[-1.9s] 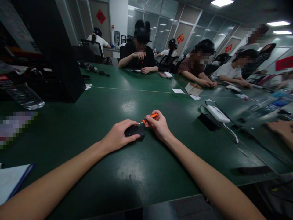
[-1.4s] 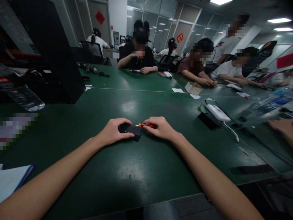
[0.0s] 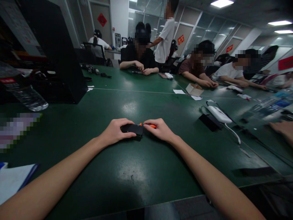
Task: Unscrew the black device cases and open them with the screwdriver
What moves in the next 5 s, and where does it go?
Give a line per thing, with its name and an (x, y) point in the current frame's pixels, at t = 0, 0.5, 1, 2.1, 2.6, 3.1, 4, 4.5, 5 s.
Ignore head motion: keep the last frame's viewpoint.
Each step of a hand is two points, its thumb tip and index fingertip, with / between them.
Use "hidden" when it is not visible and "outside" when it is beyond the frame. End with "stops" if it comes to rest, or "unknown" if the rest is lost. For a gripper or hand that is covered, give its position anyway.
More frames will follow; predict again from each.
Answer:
orange and black screwdriver: (147, 125) (150, 122) (144, 123) (146, 134) stops
black case base with green circuit board: (133, 133) (131, 132) (131, 132) (131, 132) (131, 132) (131, 132) (131, 132) (126, 154) (237, 144)
flat black case lid: (132, 128) (129, 120) (116, 111) (128, 120) (133, 121) (133, 120) (127, 115) (123, 116) (127, 117)
left hand: (136, 135)/(135, 126) (133, 122)/(131, 120) (111, 103)/(123, 112) (128, 116)/(127, 118) (129, 115)/(129, 119) (128, 113)/(129, 118) (122, 110)/(121, 114) (119, 111)/(118, 113) (121, 114)/(120, 114)
right hand: (144, 126)/(141, 128) (149, 123)/(149, 124) (146, 125)/(145, 124) (140, 124)/(138, 116) (141, 123)/(138, 117) (140, 122)/(139, 116) (131, 140)/(133, 127) (130, 163)/(123, 152) (231, 142)/(231, 135)

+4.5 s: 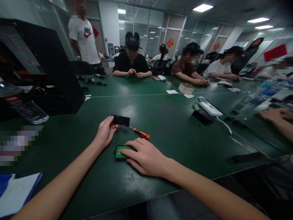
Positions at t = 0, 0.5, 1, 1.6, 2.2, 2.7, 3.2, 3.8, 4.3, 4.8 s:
black case base with green circuit board: (125, 153) (226, 134) (223, 139) stops
flat black case lid: (120, 120) (123, 121) (137, 127) (188, 122) (224, 135) (224, 135) (225, 135) (222, 135) stops
closed black device case: (202, 117) (202, 117) (202, 117) (202, 117) (202, 117) (202, 117) (202, 117) (202, 117) (202, 117) (197, 116)
left hand: (116, 116)/(115, 118) (118, 118)/(117, 118) (131, 126)/(133, 124) (134, 130)/(137, 127) (134, 129)/(136, 127) (135, 130)/(136, 127) (135, 130)/(137, 128) (135, 131)/(137, 129) (134, 129)/(136, 128) (123, 121)/(124, 121)
right hand: (129, 162)/(122, 153) (221, 134)/(221, 127) (171, 123)/(166, 117) (190, 127)/(186, 121) (221, 132)/(219, 128) (222, 133)/(221, 130) (221, 133)/(218, 131) (219, 124)/(217, 127) (216, 124)/(215, 127) (197, 118)/(200, 115)

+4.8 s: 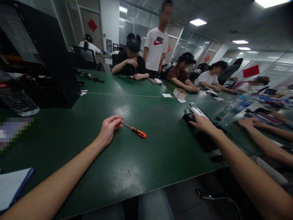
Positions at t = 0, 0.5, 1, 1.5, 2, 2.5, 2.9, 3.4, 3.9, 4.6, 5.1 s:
orange and black screwdriver: (137, 131) (137, 131) (143, 141) (148, 107) (149, 112) (146, 110) (147, 110) (147, 112) (148, 111) (149, 110) (145, 117)
closed black device case: (189, 119) (131, 119) (127, 134) (135, 132) (135, 132) (135, 133) (134, 133) (134, 133) (134, 132) (133, 132) (131, 131)
left hand: (123, 119)/(123, 119) (121, 117)/(122, 115) (132, 134)/(131, 130) (141, 136)/(137, 128) (140, 135)/(139, 126) (139, 135)/(138, 127) (137, 135)/(137, 128) stops
right hand: (188, 121)/(191, 119) (132, 125)/(132, 116) (149, 142)/(145, 136) (151, 106)/(151, 93) (151, 113)/(153, 102) (142, 115)/(147, 98) (141, 115)/(148, 99) (141, 117)/(149, 99) (143, 116)/(150, 99) (144, 117)/(154, 98) (138, 125)/(151, 107)

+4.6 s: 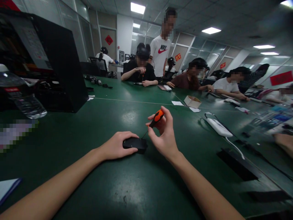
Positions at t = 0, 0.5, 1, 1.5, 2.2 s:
orange and black screwdriver: (155, 120) (148, 129) (149, 127) (147, 126) (146, 128)
right hand: (148, 128)/(160, 107) (139, 139)/(156, 118) (140, 136)/(156, 115) (139, 136)/(153, 114) (139, 136)/(149, 116)

